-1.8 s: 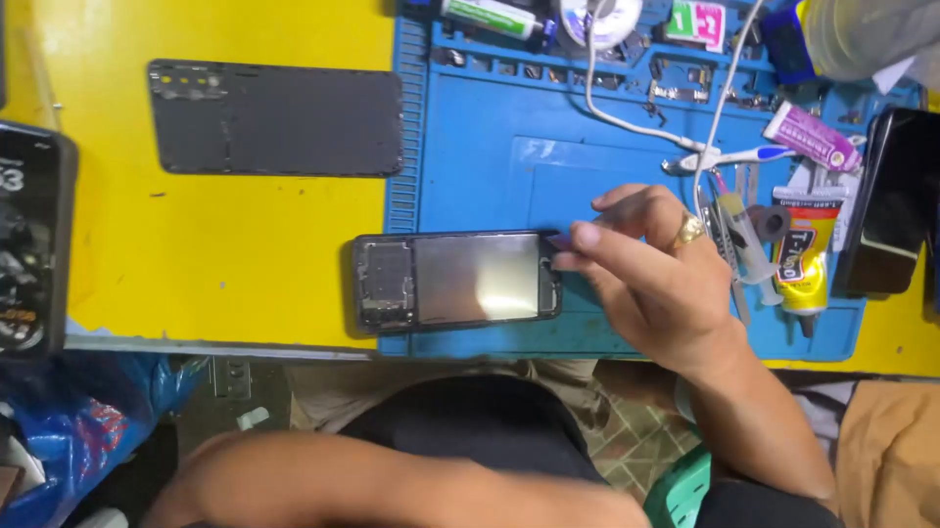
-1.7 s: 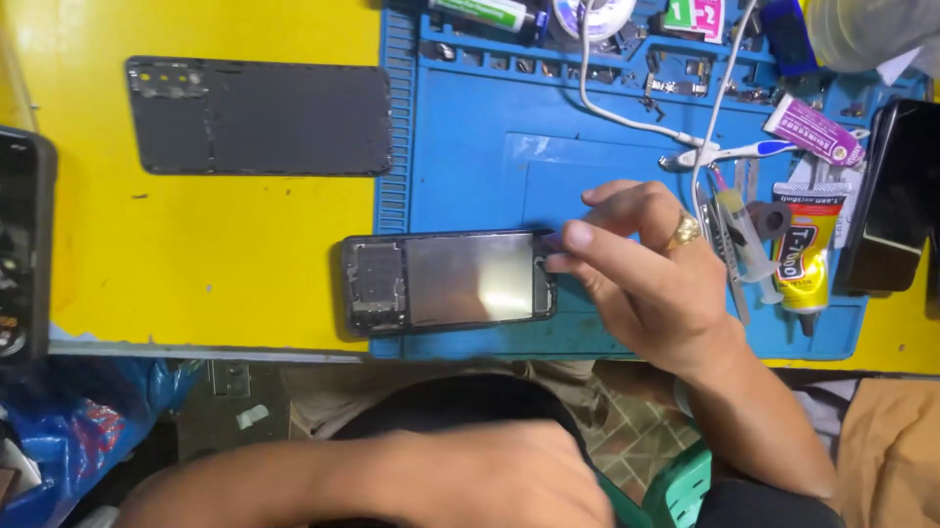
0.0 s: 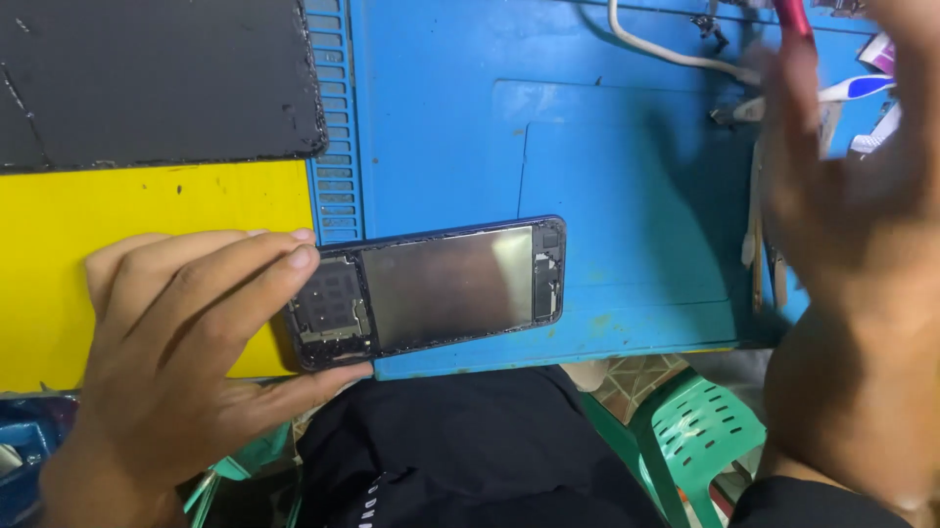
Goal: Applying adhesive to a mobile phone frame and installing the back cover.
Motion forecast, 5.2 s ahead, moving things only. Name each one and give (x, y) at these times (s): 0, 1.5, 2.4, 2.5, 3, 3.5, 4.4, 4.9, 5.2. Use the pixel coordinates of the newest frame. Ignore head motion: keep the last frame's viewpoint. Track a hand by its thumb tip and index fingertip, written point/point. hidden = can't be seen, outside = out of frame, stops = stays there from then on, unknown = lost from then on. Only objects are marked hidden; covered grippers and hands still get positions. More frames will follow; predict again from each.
phone body with exposed internals: (426, 293) outside hidden hidden hidden hidden hidden hidden hidden
metal tweezers: hidden (773, 189) (813, 213) (830, 219) (570, 313) (552, 318) (541, 326) (544, 317) (534, 320)
red precision screwdriver: (793, 22) outside stops
right hand: (747, 66)/(812, 0) (758, 246)/(777, 198) (779, 229)/(800, 181) (791, 228)/(804, 182) (552, 302)/(532, 271) (545, 304)/(503, 281) (481, 340)/(507, 290) (467, 320)/(486, 285) (456, 315)/(475, 278)

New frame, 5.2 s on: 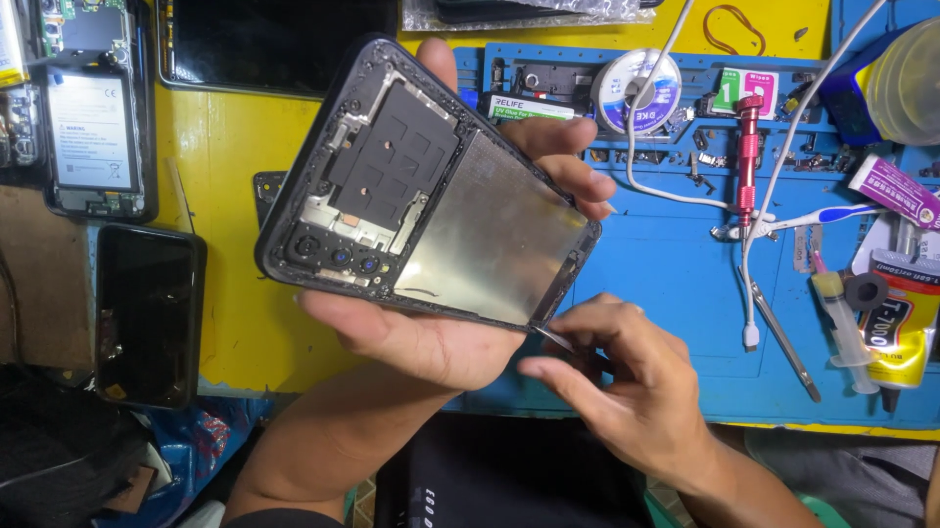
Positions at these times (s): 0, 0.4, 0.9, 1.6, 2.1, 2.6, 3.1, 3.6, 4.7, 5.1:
phone body with exposed internals: (438, 199) (436, 200) (436, 191) (507, 162) (530, 165) (552, 169) (588, 172) (588, 175) (769, 259) (778, 271)
metal tweezers: (585, 353) (583, 344) (584, 341) (632, 335) (614, 330) (630, 331) (628, 334) (629, 354) (774, 313) (777, 298)
left hand: (310, 307)/(437, 58) (315, 308)/(440, 57) (306, 287)/(443, 49) (364, 139)/(553, 42) (378, 159)/(599, 96) (413, 125)/(620, 99) (451, 120)/(633, 84) (453, 125)/(634, 87) (599, 171)/(721, 246) (613, 200)/(709, 272)
right hand: (539, 354)/(550, 333) (540, 348)/(551, 330) (564, 339)/(544, 322) (623, 322)/(620, 313) (616, 330)/(601, 305) (614, 329)/(623, 316) (638, 320)/(610, 316) (589, 355)/(603, 336) (749, 301)/(761, 290) (756, 286)/(759, 277)

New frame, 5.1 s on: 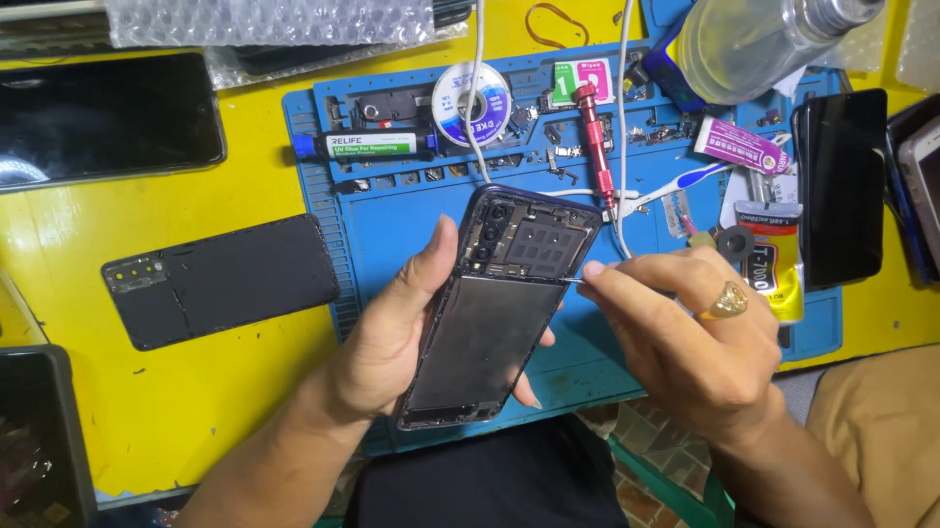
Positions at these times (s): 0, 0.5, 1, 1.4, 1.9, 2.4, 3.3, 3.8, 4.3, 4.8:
phone body with exposed internals: (495, 307) (500, 319) (441, 366) (452, 351) (461, 358) (452, 356) (463, 349) stops
black phone back cover: (222, 282) (222, 282) (222, 282) (222, 282) (249, 302) (394, 272) (522, 199) (528, 197) (632, 141) (581, 176)
metal tweezers: (614, 287) (611, 301) hidden hidden hidden hidden (637, 216) (612, 238) hidden hidden
left hand: (441, 227)/(560, 271) (457, 230)/(566, 285) (420, 343)/(481, 314) (356, 442)/(347, 350) (251, 342)/(201, 266) (363, 247)/(355, 208) (393, 252)/(405, 227) (403, 235)/(400, 253) (362, 214)/(350, 195) (387, 236)/(393, 239)
right hand: (595, 279)/(593, 271) (588, 306)/(588, 277) (515, 423)/(518, 290) (514, 404)/(485, 273) (537, 383)/(471, 289) (528, 374)/(468, 285) (565, 205)/(563, 205) (550, 216)/(543, 206) (702, 159)/(709, 206) (704, 199)/(697, 207)

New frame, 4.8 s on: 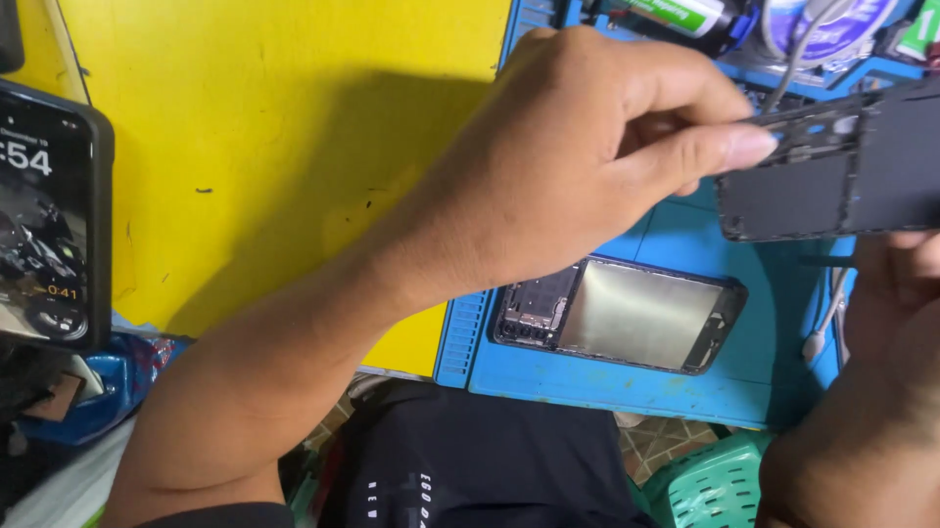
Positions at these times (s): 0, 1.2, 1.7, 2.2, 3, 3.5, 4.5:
black phone back cover: (889, 164) (907, 142) (834, 78) (861, 49) (906, 206) (841, 297) (930, 457)
left hand: (756, 153)/(726, 158) (718, 57)/(665, 106) (696, 24)/(634, 80) (705, 52)/(632, 138) (787, 195)/(619, 240) (804, 291)/(683, 286) (861, 393)/(836, 355)
right hand: outside/(910, 249) outside outside outside outside (907, 266)/outside outside/(926, 415)

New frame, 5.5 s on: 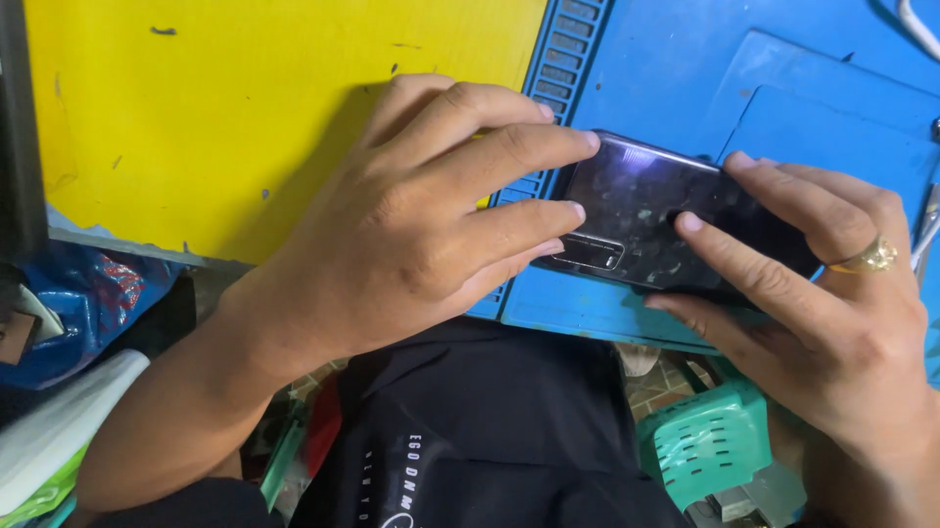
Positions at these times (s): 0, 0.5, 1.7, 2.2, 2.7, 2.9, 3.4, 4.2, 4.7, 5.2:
phone body with exposed internals: (690, 223) (674, 225) (659, 220) (661, 221) (675, 233) (686, 233) (641, 223) (655, 231) (679, 265) (678, 283)
black phone back cover: (690, 220) (675, 219) (667, 216) (669, 218) (684, 229) (696, 229) (660, 224) (681, 233) (709, 274) (708, 289)
left hand: (571, 215)/(570, 213) (574, 215)/(564, 216) (614, 200)/(623, 208) (632, 211)/(640, 212) (631, 217)/(636, 209) (639, 230)/(644, 219) (661, 268)/(666, 252) (662, 292)/(770, 212) (820, 272)/(831, 263) (827, 313)/(833, 277)
right hand: (656, 295)/(690, 218) (650, 299)/(684, 215) (705, 302)/(743, 222) (713, 289)/(693, 272) (724, 350)/(699, 304) (686, 283)/(685, 296) (794, 385)/(765, 313) (799, 360)/(778, 307) (778, 332)/(836, 259) (776, 333)/(795, 294)

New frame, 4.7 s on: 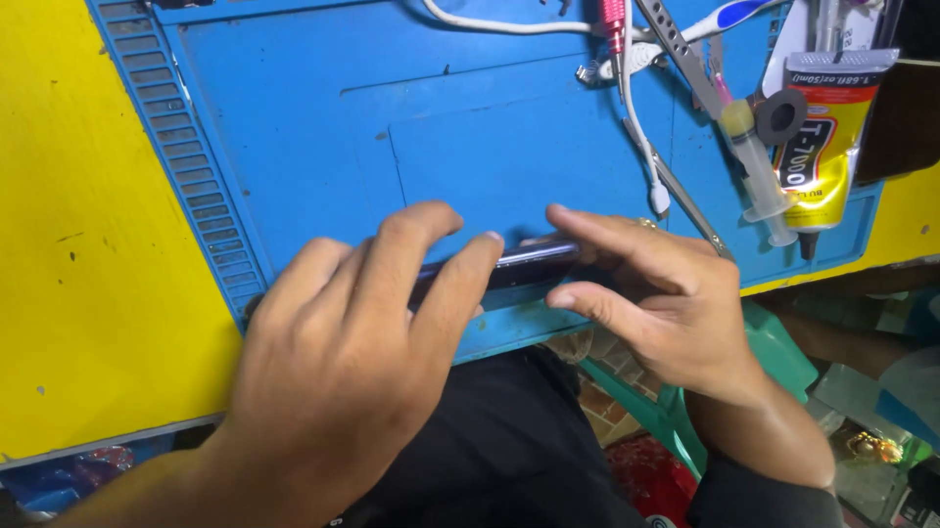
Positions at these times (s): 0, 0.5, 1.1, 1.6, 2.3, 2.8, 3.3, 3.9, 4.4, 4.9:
phone body with exposed internals: (426, 282) (434, 296) (458, 294) (399, 322) (444, 367) (477, 387) (486, 399) (498, 368) (508, 344) (561, 384)
black phone back cover: (426, 287) (434, 300) (459, 301) (395, 338) (442, 375) (474, 396) (483, 408) (495, 377) (508, 353) (557, 393)
left hand: (467, 260)/(486, 245) (465, 299)/(496, 255) (465, 324)/(462, 275) (372, 397)/(344, 271) (450, 437)/(408, 373) (575, 467)/(484, 421) (506, 507)/(502, 448) outside/(532, 377) (444, 419)/(511, 343) (602, 450)/(565, 411)
right hand: (554, 298)/(564, 216) (555, 299)/(559, 257) (576, 323)/(572, 242) (508, 355)/(474, 254) (543, 364)/(514, 271) (578, 398)/(552, 311) (584, 382)/(549, 313) (595, 340)/(559, 277) (587, 332)/(578, 250) (598, 369)/(584, 313)

